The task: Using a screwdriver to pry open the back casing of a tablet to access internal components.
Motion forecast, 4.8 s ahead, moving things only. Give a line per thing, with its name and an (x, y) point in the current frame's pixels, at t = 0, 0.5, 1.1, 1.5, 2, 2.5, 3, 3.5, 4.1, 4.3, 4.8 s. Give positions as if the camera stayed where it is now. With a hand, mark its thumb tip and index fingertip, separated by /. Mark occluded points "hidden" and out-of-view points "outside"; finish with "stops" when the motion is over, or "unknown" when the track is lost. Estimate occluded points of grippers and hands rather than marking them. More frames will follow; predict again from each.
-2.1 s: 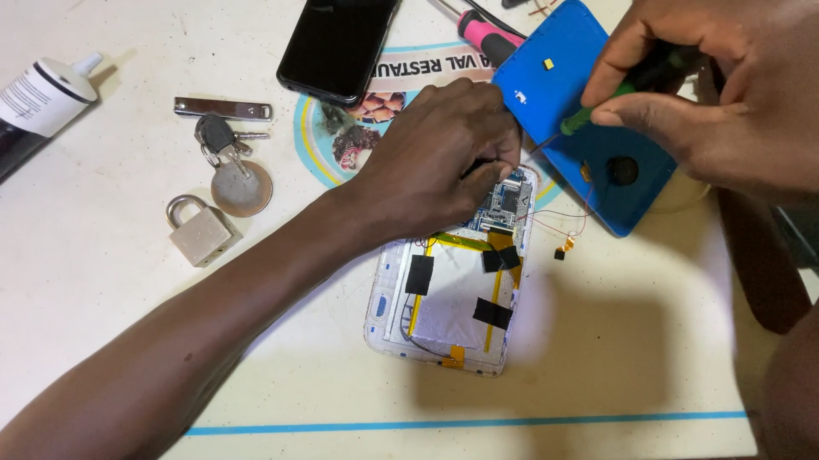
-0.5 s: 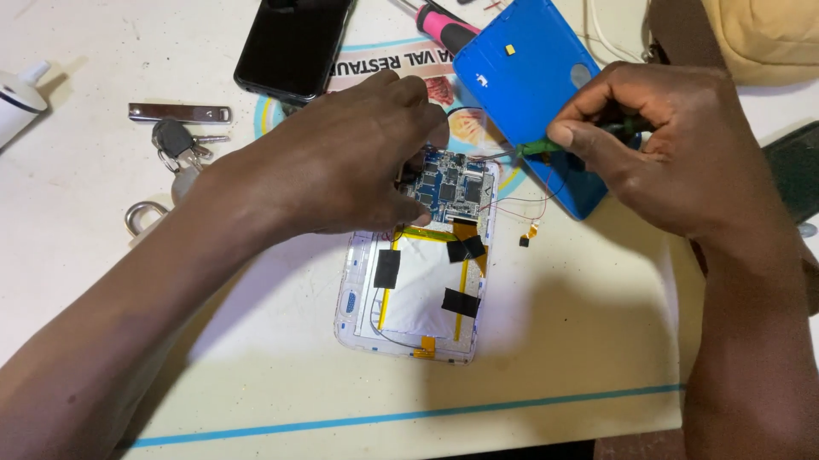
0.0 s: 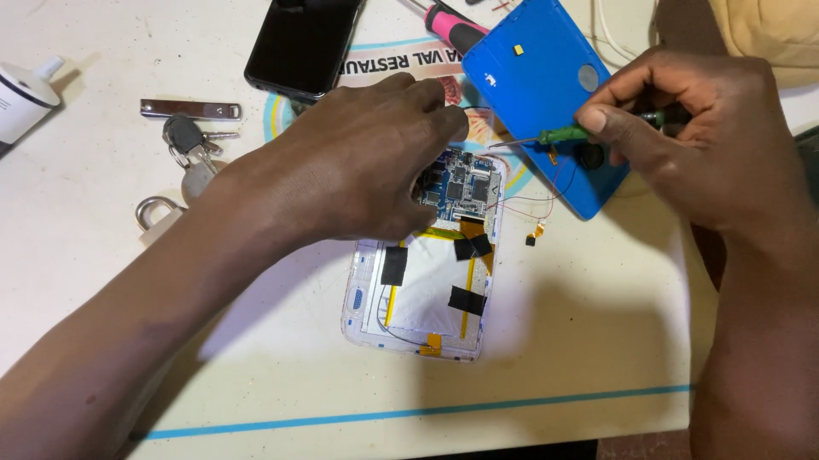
green-handled screwdriver: (569, 134) (587, 123) (588, 121) (720, 23) (770, 27) (683, 51) (705, 34) (668, 48) (682, 40) (625, 76) (529, 156)
opened white tablet body: (424, 259) (429, 239) (416, 236) (416, 236) (416, 236) (416, 236) (416, 236) (416, 236) (416, 236) (415, 227) (417, 226)
blue tablet back cover: (545, 100) (545, 100) (545, 100) (545, 100) (618, 119) (606, 156) (605, 139) (596, 153) (572, 149) (545, 98) (545, 98)
small round black speaker: (590, 155) (590, 155) (590, 155) (590, 155) (590, 155) (590, 155) (590, 155) (597, 147) (558, 155) stops
blue circuit board: (454, 187) (458, 169) (449, 173) (449, 173) (449, 173) (449, 173) (449, 173) (449, 173) (449, 173) (434, 157) (435, 157)
left hand: (424, 210)/(444, 142) (422, 202)/(429, 135) (506, 135)/(507, 133) (501, 118)/(504, 105) (504, 116)/(502, 117) (554, 125)/(554, 129) (541, 242)/(538, 224) (585, 149)/(589, 153) (424, 119)/(443, 97) (407, 176)/(409, 109) (414, 192)/(419, 121)
right hand: (584, 112)/(597, 112) (598, 98)/(612, 105) (607, 88)/(615, 93) (677, 21)/(665, 66) (675, 77)/(737, 77) (637, 118)/(680, 104) (654, 101)/(688, 93) (644, 111)/(671, 110) (623, 85)/(679, 98) (556, 130)/(603, 133) (489, 165)/(550, 182)

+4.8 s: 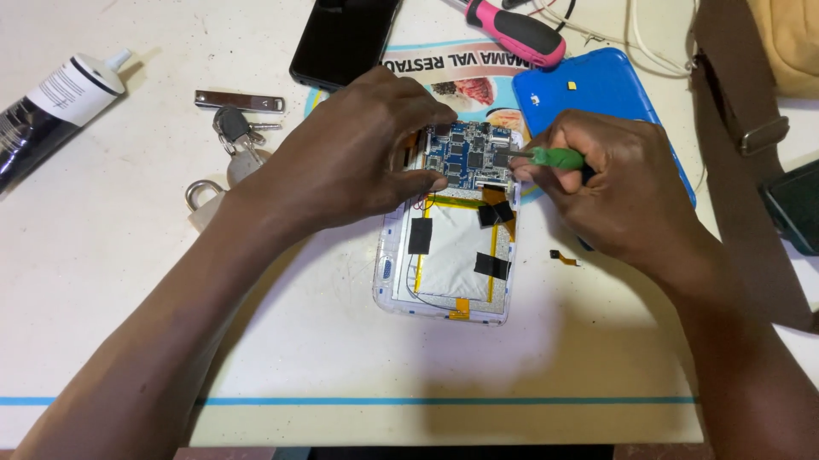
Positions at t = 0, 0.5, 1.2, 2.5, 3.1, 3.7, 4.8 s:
green-handled screwdriver: (561, 158) (571, 146) (557, 140) (511, 33) (467, 69) (468, 74) hidden
opened white tablet body: (449, 220) (445, 220) (445, 219) (432, 222) stops
left hand: (446, 189)/(454, 122) (442, 196)/(457, 99) (439, 191)/(461, 88) (411, 151)/(442, 69) (417, 144)/(447, 102) (420, 147)/(448, 108) (404, 150)/(433, 120)
right hand: (520, 166)/(580, 185) (540, 148)/(546, 169) (512, 170)/(531, 166) (526, 22)/(541, 16) (471, 35)/(495, 36) (476, 39)/(509, 34) (510, 92)/(466, 101)

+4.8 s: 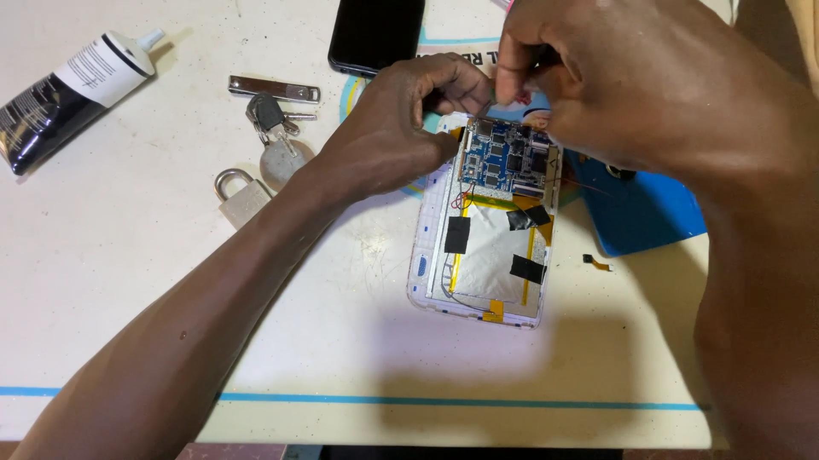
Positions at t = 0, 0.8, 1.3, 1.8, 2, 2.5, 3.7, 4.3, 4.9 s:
green-handled screwdriver: hidden (509, 88) (516, 84) (511, 87) (516, 70) (507, 89) (646, 76) (707, 63) (765, 50)
left hand: (446, 148)/(482, 119) (441, 145)/(492, 110) (450, 149)/(494, 110) (453, 111)/(479, 108) (445, 118)/(475, 116) (458, 119)/(479, 119) (455, 115)/(473, 104) (551, 96)/(530, 108) (645, 139)/(603, 149)
right hand: (564, 94)/(515, 101) (521, 57)/(570, 66) (530, 60)/(538, 53) (531, 59)/(534, 64) (524, 90)/(506, 62) (519, 73)/(513, 67) (676, 57)/(698, 40) outside/(813, 66) (812, 39)/(801, 58)

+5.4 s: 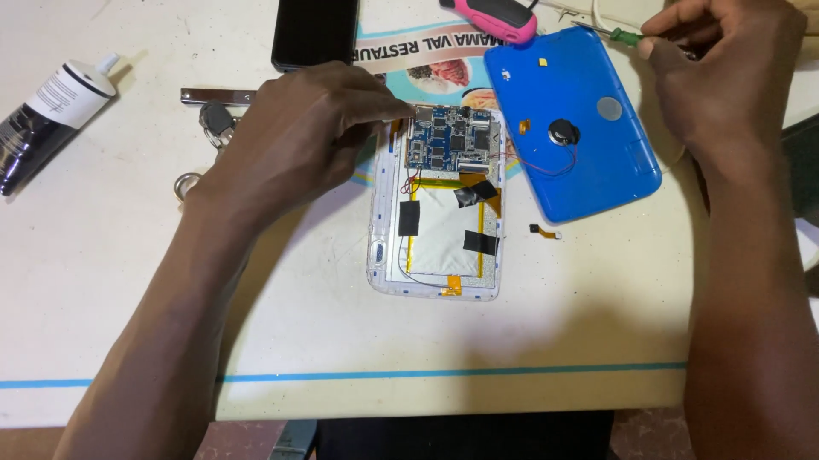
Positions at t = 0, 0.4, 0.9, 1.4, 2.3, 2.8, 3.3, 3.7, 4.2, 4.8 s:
green-handled screwdriver: (627, 38) (620, 43) (615, 48) (614, 45) (611, 37) (609, 35) (613, 46) (616, 57) stops
soldering iron: hidden hidden hidden hidden hidden hidden outside (677, 66) (684, 52) (661, 37)
left hand: (380, 130)/(410, 110) (389, 128)/(409, 123) (394, 126)/(408, 119) (397, 121)/(405, 121) outside outside outside (463, 40)/(475, 25) (456, 169)/(422, 121) (456, 163)/(421, 118)
right hand: (643, 35)/(648, 27) (634, 47)/(637, 39) (637, 50)/(632, 44) (628, 56)/(629, 50) (619, 48)/(625, 47) (621, 47)/(626, 45) (572, 81)/(588, 37) (694, 28)/(682, 33) outside/(702, 17) outside/(680, 12)

